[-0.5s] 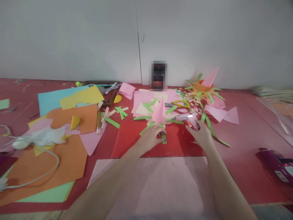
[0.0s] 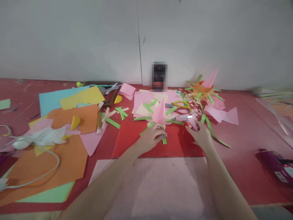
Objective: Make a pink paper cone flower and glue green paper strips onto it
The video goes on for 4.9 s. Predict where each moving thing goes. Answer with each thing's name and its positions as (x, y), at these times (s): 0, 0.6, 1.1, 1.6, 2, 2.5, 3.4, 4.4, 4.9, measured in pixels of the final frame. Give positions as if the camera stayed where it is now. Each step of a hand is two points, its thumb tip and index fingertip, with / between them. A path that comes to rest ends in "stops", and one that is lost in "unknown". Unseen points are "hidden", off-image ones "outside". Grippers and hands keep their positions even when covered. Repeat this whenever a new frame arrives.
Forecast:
small hot glue gun: (190, 119) (189, 119) (189, 119) (189, 119) (189, 119) (188, 119) (181, 127) stops
left hand: (163, 135)/(167, 138) (164, 136)/(167, 140) (166, 147)/(164, 141) (164, 140)/(163, 141) (162, 135)/(161, 138) (163, 136)/(158, 138) (159, 131)/(159, 134) stops
right hand: (186, 127)/(192, 121) (186, 127)/(193, 121) (186, 127)/(193, 121) (186, 127)/(193, 121) (187, 127)/(193, 121) (187, 127)/(192, 121) (184, 135)/(186, 126) stops

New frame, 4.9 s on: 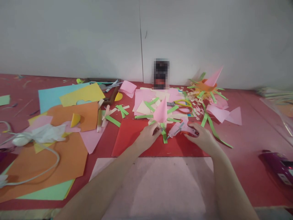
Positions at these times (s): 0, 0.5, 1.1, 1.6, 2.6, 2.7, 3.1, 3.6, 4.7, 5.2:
small hot glue gun: (182, 126) (183, 126) (182, 125) (192, 119) (194, 116) (194, 117) (193, 117) (193, 116) (198, 114) (199, 114)
left hand: (160, 131)/(160, 133) (160, 131)/(160, 133) (161, 131)/(160, 133) (159, 127)/(161, 132) (160, 129)/(165, 129) (161, 128)/(164, 130) (166, 135)/(165, 129) (166, 140)/(166, 128) (166, 136)/(165, 129) (155, 123)/(152, 124)
right hand: (186, 134)/(187, 127) (187, 134)/(188, 127) (186, 132)/(187, 126) (193, 128)/(197, 120) (193, 126)/(199, 120) (193, 126)/(199, 120) (192, 126)/(198, 120) (192, 127)/(197, 119) (195, 123)/(201, 119) (195, 122)/(200, 120)

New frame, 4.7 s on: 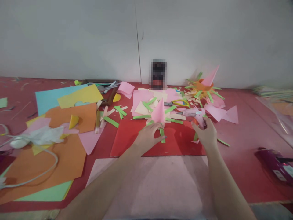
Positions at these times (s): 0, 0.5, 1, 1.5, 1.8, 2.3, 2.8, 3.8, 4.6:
small hot glue gun: (195, 114) (196, 113) (194, 114) (198, 113) (200, 112) (202, 111) (201, 111) (184, 118) (180, 120)
left hand: (164, 136)/(163, 129) (153, 123)/(150, 125) (151, 125)/(150, 126) (161, 97)/(159, 95) (159, 96)/(160, 97) (166, 89)/(169, 89) (162, 96)/(165, 97) (150, 127)/(153, 126) (156, 134)/(162, 136)
right hand: (192, 123)/(199, 119) (192, 121)/(197, 120) (191, 122)/(195, 119) (193, 120)/(197, 119) (196, 119)/(199, 120) (198, 119)/(202, 123) (197, 118)/(200, 122) (182, 125)/(187, 120) (180, 128)/(185, 122)

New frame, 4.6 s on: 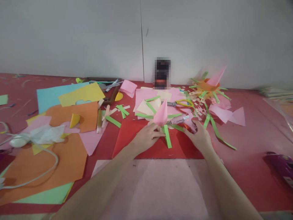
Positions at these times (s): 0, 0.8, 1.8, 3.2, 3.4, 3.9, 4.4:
small hot glue gun: (184, 120) (182, 120) (183, 120) (196, 116) (197, 116) (195, 116) (194, 115)
left hand: (159, 134)/(165, 136) (160, 136)/(166, 138) (159, 135)/(166, 138) (160, 136)/(165, 136) (157, 134)/(163, 134) (163, 136)/(166, 132) (169, 142)/(164, 130)
right hand: (184, 128)/(189, 122) (184, 129)/(188, 123) (185, 129)/(188, 123) (193, 125)/(201, 120) stops

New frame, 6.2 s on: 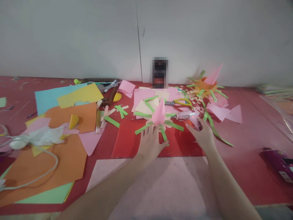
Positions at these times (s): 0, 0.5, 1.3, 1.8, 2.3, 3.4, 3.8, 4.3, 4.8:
small hot glue gun: (190, 116) (190, 116) (189, 116) (189, 116) (195, 114) (200, 111) (199, 112) (192, 114) (182, 118)
left hand: (166, 141)/(161, 131) (163, 136)/(161, 130) (160, 135)/(161, 130) (161, 135)/(161, 129) (157, 107)/(158, 103) (162, 99)/(164, 98) (162, 102)/(164, 101) (151, 121)/(153, 118) (157, 129)/(158, 125)
right hand: (187, 124)/(194, 119) (187, 124)/(194, 119) (187, 125)/(194, 119) (187, 124)/(194, 119) (191, 121)/(196, 120) (196, 118)/(198, 119) (195, 118)/(198, 119) (189, 121)/(193, 118) (180, 125)/(187, 120)

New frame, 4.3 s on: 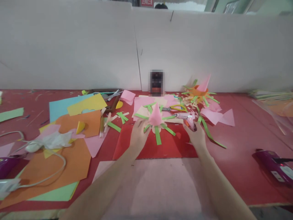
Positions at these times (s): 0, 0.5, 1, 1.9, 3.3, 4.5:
small hot glue gun: (188, 119) (179, 122) (178, 123) (177, 124) stops
left hand: (150, 126)/(151, 123) (155, 133)/(156, 130) (157, 137)/(156, 129) (155, 134)/(157, 134) (156, 136)/(157, 134) (158, 137)/(160, 140)
right hand: (184, 125)/(189, 122) (177, 129)/(184, 124) (176, 130)/(183, 125) (176, 131)/(182, 124) stops

